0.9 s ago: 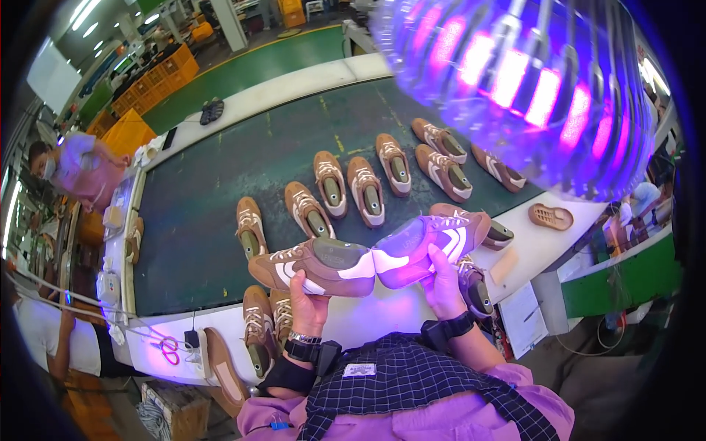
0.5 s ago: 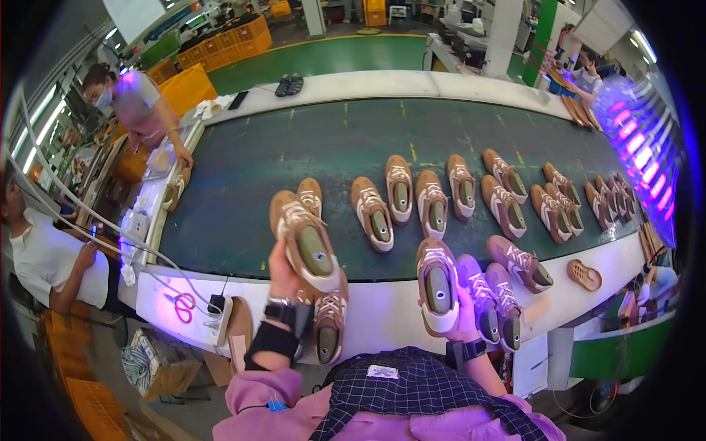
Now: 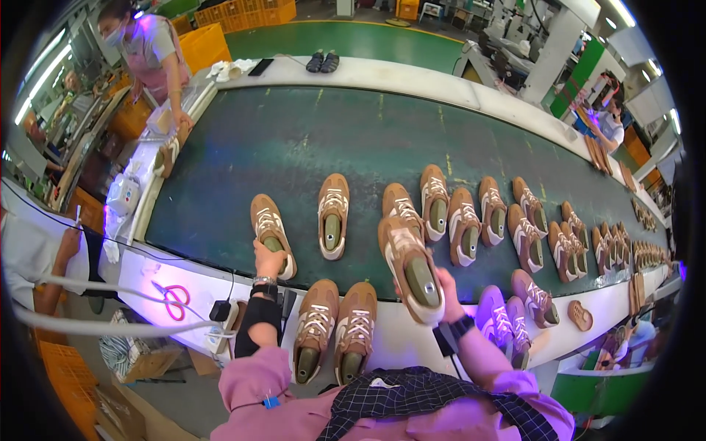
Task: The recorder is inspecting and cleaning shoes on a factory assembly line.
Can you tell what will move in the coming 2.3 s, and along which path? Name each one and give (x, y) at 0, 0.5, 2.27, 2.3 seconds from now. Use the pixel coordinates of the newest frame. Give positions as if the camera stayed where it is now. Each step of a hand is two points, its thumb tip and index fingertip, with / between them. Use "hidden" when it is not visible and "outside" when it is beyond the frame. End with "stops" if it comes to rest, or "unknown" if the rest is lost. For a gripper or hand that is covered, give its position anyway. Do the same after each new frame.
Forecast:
brown sneaker with white laces: (271, 235) (270, 230) (294, 270) (294, 270)
brown sneaker with white laces: (411, 270) (336, 134) stops
brown sneaker with white laces: (333, 215) (328, 210) (436, 342) (441, 343)
brown sneaker with white laces: (518, 330) (518, 330) (526, 341) (528, 342)
left hand: (286, 254)/(260, 243) (281, 254)/(253, 241) (406, 358)/(421, 321) (411, 358)/(426, 321)
right hand: (431, 266)/(403, 265) (318, 214)/(341, 207) (529, 359)/(528, 351) (532, 360)/(531, 350)

